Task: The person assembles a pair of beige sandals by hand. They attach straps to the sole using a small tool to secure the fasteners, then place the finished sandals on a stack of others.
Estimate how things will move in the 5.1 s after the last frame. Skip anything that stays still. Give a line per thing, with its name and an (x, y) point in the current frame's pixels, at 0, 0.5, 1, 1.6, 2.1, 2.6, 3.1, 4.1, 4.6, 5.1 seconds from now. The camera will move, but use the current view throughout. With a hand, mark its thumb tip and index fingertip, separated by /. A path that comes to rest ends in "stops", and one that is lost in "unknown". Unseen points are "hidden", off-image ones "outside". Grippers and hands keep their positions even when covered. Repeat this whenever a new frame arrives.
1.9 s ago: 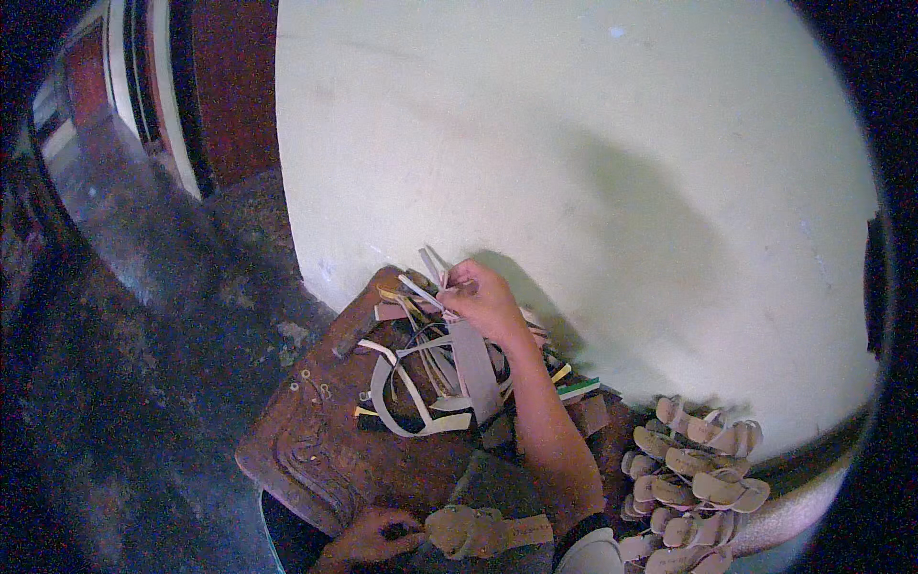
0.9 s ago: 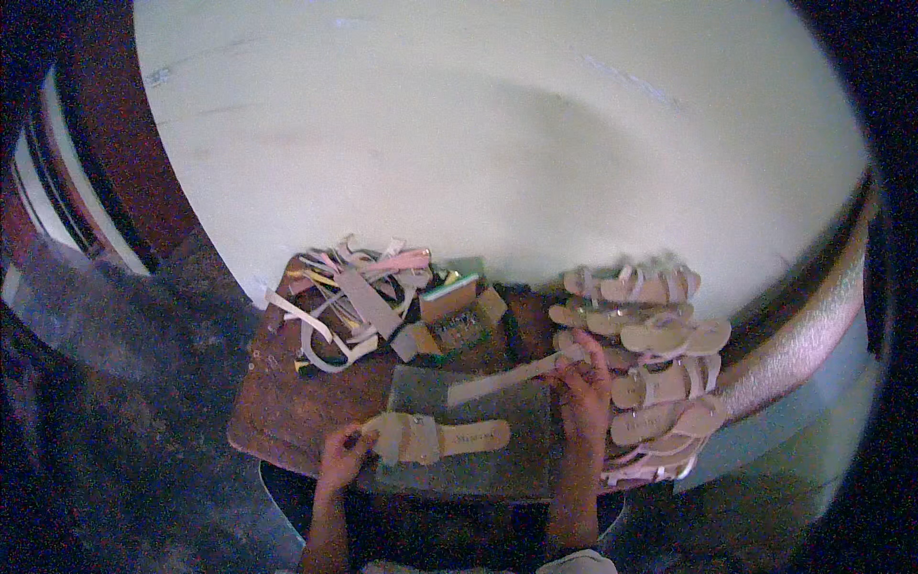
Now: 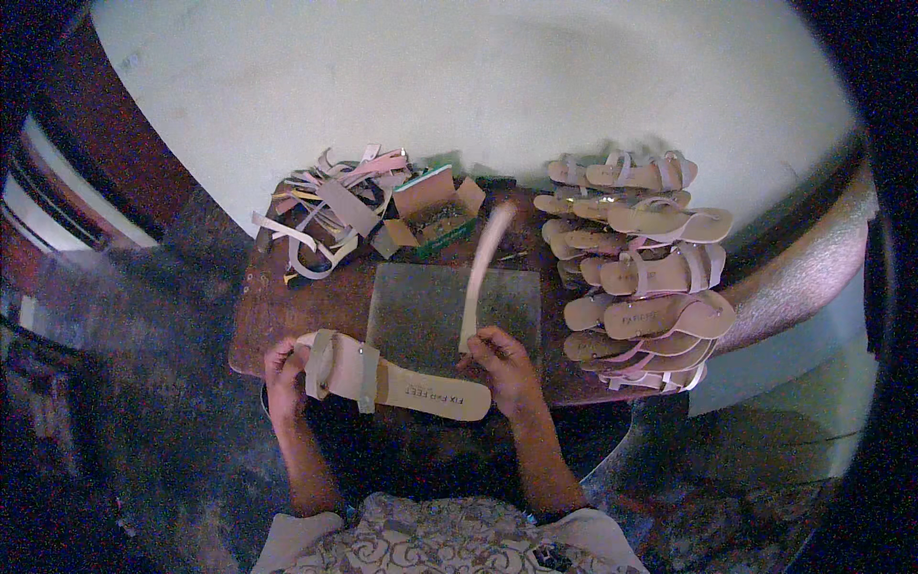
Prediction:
beige sandal with studded straps: (390, 383) (387, 369) (405, 341) (400, 346) (393, 357) (391, 359) (386, 350) (380, 343) (332, 312) (351, 319)
long beige strap: (479, 276) (436, 311) (449, 294) (440, 300) (429, 307) (469, 258) (469, 269) (455, 269) (383, 234) (412, 243)
left hand: (302, 352)/(304, 349) (305, 340)/(311, 336) (364, 356)/(370, 347) (351, 348)/(377, 355) (393, 354)/(409, 343) (421, 379)/(412, 353) (422, 370)/(414, 345) (414, 363)/(407, 349) (369, 321)/(365, 315) (386, 331)/(380, 324)
right hand: (469, 346)/(469, 339) (453, 369)/(451, 350) (451, 359)/(458, 335) (447, 368)/(452, 347) (444, 370)/(447, 348) (463, 339)/(465, 327) (457, 343)/(458, 338) (445, 345)/(449, 339) (472, 261)/(471, 259) (463, 226)/(467, 222)

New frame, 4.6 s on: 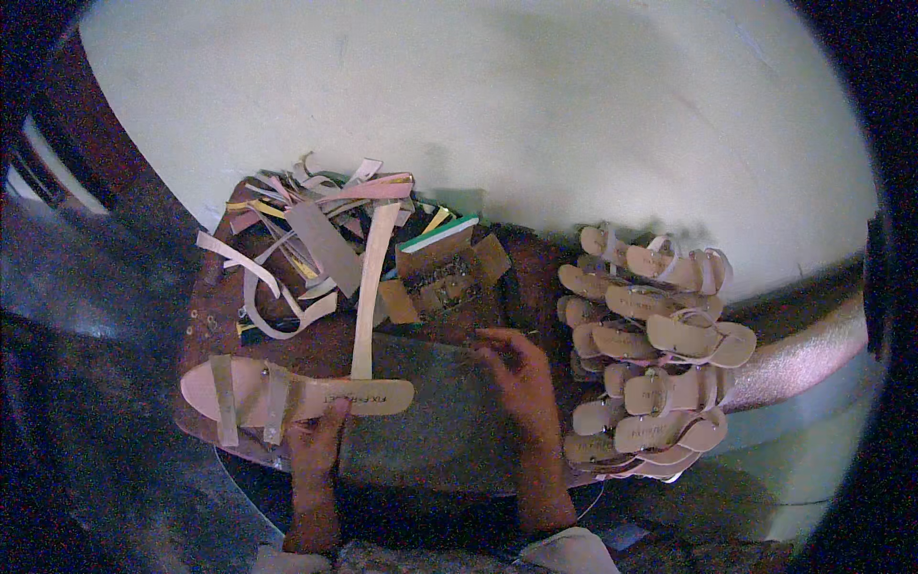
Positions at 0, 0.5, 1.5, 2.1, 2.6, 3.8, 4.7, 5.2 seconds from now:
beige sandal with studded straps: (301, 397) (323, 394) (332, 395) (359, 436) (387, 472) (396, 466) (381, 432) (342, 420)
long beige strap: (369, 287) (402, 295) (411, 294) (484, 322) (536, 348) (566, 416) (530, 368) (453, 452)
small metal stud fastener: hidden hidden (464, 331) (454, 453) (479, 480) hidden (457, 436) (411, 391)
left hand: (345, 403)/(340, 390) (363, 407)/(354, 391) (376, 410)/(366, 393) (421, 450)/(417, 424) (447, 475)/(446, 452) (448, 478)/(441, 459) (433, 459)/(422, 431) (396, 424)/(391, 401)
right hand: (482, 350)/(480, 343) (467, 284)/(473, 277) (469, 332)/(476, 326) (452, 462)/(473, 447) (477, 490)/(503, 478) (473, 469)/(489, 451) (528, 447)/(536, 415) (463, 491)/(468, 474)

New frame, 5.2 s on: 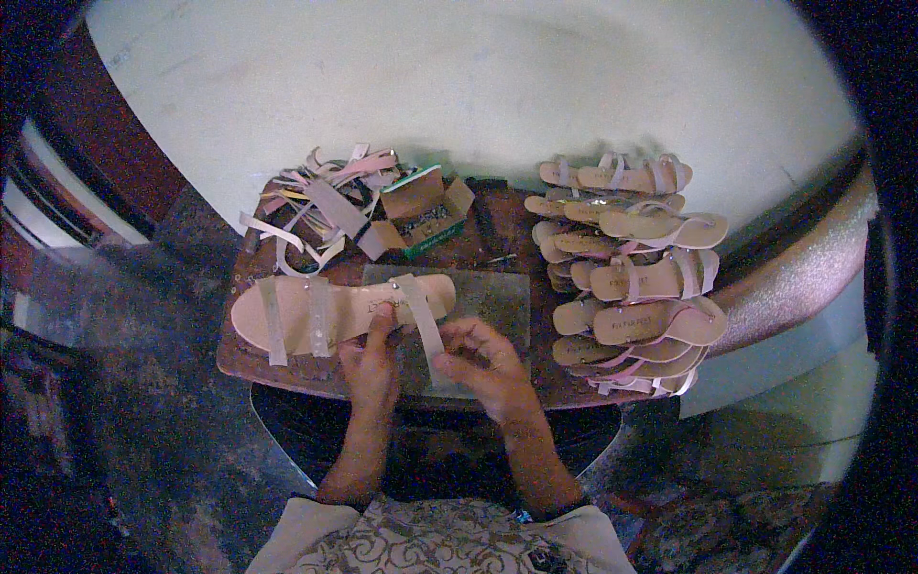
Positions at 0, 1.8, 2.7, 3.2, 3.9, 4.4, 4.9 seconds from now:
beige sandal with studded straps: (344, 311) (421, 367) (447, 381) (451, 380) (442, 352) (421, 317) (418, 318)
long beige strap: (425, 321) (428, 374) (455, 383) (454, 383) (452, 354) (421, 309) (413, 307)
left hand: (385, 311)/(383, 298) (412, 370)/(407, 357) (427, 395)/(428, 373) (430, 356)/(429, 345) (427, 324)/(424, 319) (397, 294)/(396, 293) (391, 297)/(389, 297)
right hand: (437, 359)/(442, 345) (463, 360)/(467, 318) (459, 355)/(459, 331) (453, 352)/(450, 328) (453, 334)/(447, 313) (468, 244)/(469, 237) (446, 219)/(449, 211)

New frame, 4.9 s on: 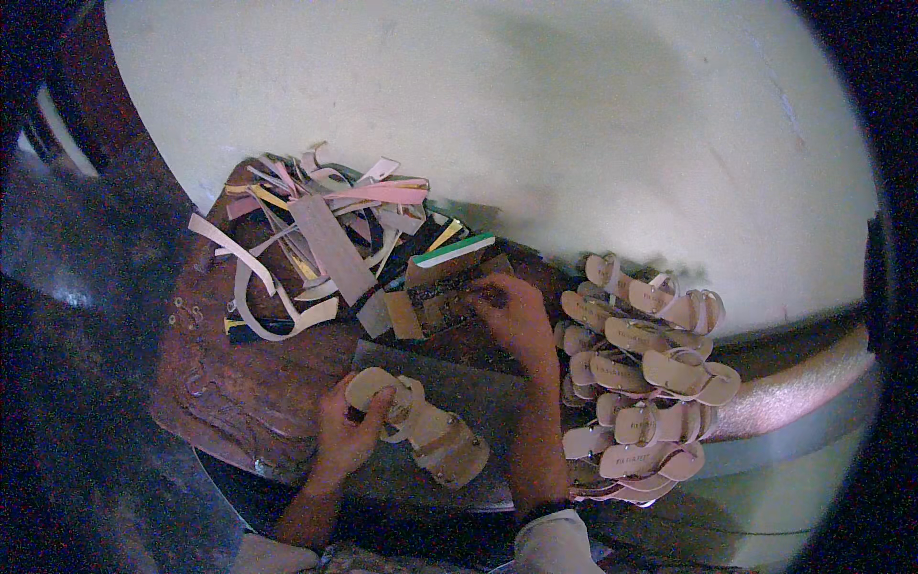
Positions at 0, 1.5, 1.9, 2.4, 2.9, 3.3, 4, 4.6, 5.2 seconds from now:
beige sandal with studded straps: (419, 425) (419, 425) (418, 425) (417, 427) (419, 427) (420, 427) (427, 437) (438, 455) (434, 439)
long beige strap: (413, 409) (411, 407) (410, 409) (411, 409) (411, 411) (412, 411) (424, 421) (437, 447) (432, 425)
left hand: (388, 393)/(381, 386) (386, 392)/(380, 382) (384, 393)/(379, 384) (386, 394)/(383, 387) (385, 395)/(382, 388) (385, 396)/(381, 388) (397, 407)/(393, 397) (411, 430)/(405, 417) (403, 409)/(399, 400)
right hand: (473, 299)/(476, 286) (465, 302)/(467, 295) (459, 312)/(465, 304) (462, 304)/(469, 294) (457, 311)/(459, 303) (463, 317)/(466, 310) (466, 309)/(458, 310) (502, 360)/(497, 346) (489, 314)/(492, 305)

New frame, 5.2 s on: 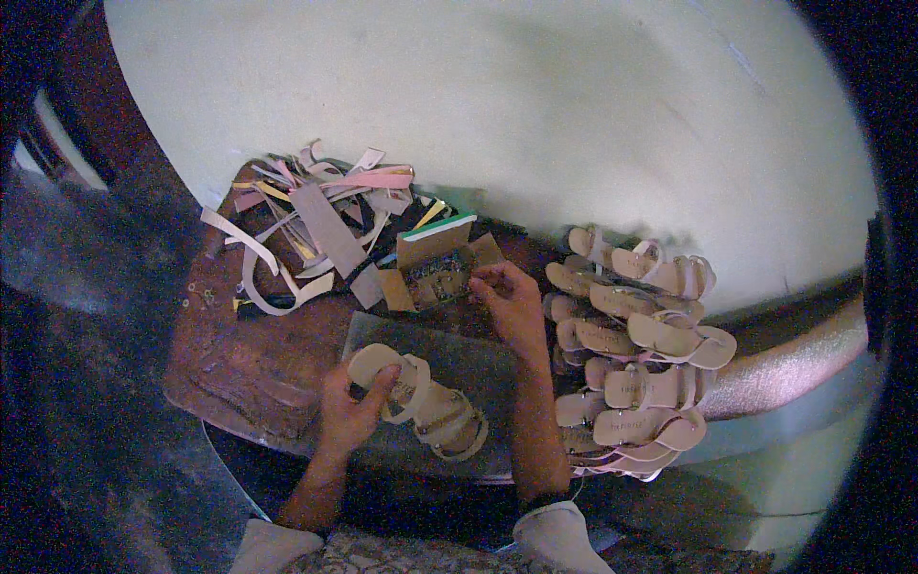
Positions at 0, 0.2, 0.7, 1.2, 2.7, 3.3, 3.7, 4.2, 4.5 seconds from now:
right hand: (472, 284)/(476, 276) (462, 273)/(468, 262) (452, 275)/(458, 266) (452, 267)/(464, 266) (459, 266)/(462, 254) (439, 273)/(447, 263) (441, 266)/(446, 260) (457, 256)/(450, 251) (456, 267)/(456, 253)

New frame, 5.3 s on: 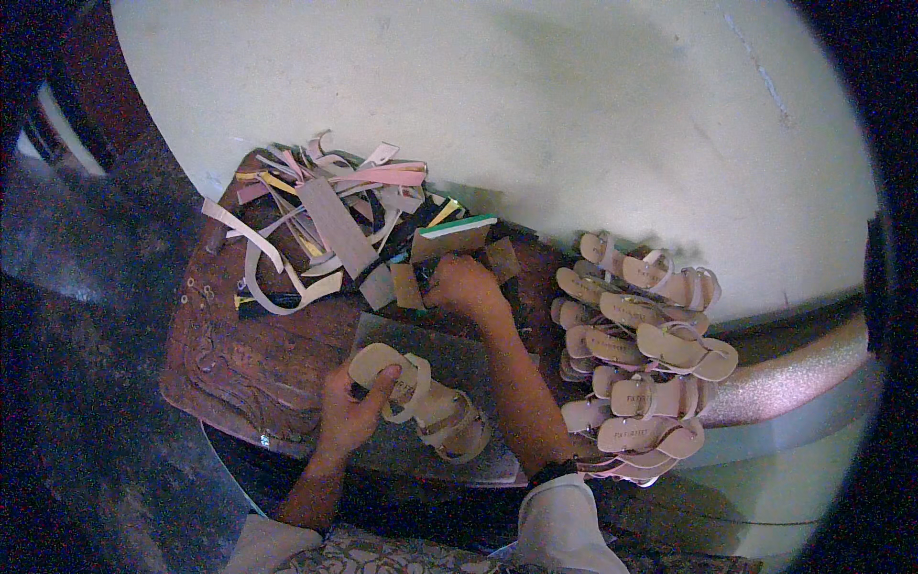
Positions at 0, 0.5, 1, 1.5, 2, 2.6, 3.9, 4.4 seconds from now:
beige sandal with studded straps: (425, 400) (427, 402) (432, 408) (445, 425) (479, 444) (503, 461) (497, 472) (499, 477)
long beige strap: (422, 385) (425, 386) (430, 396) (449, 420) (491, 436) (524, 459) (512, 470) (517, 476)
small metal stud fastener: hidden hidden (466, 294) (487, 348) (503, 428) hidden hidden hidden
left hand: (396, 370)/(392, 364) (397, 371)/(394, 365) (402, 380)/(398, 371) (419, 401)/(412, 384) (464, 415)/(463, 402) (499, 450)/(499, 433) (493, 461)/(495, 445) (494, 459)/(493, 439)
right hand: (433, 302)/(448, 289) (442, 296)/(452, 285) (474, 284)/(478, 284) (492, 348)/(495, 344) (502, 439)/(510, 424) (510, 445)/(528, 432) (507, 454)/(524, 436) (510, 460)/(529, 431)

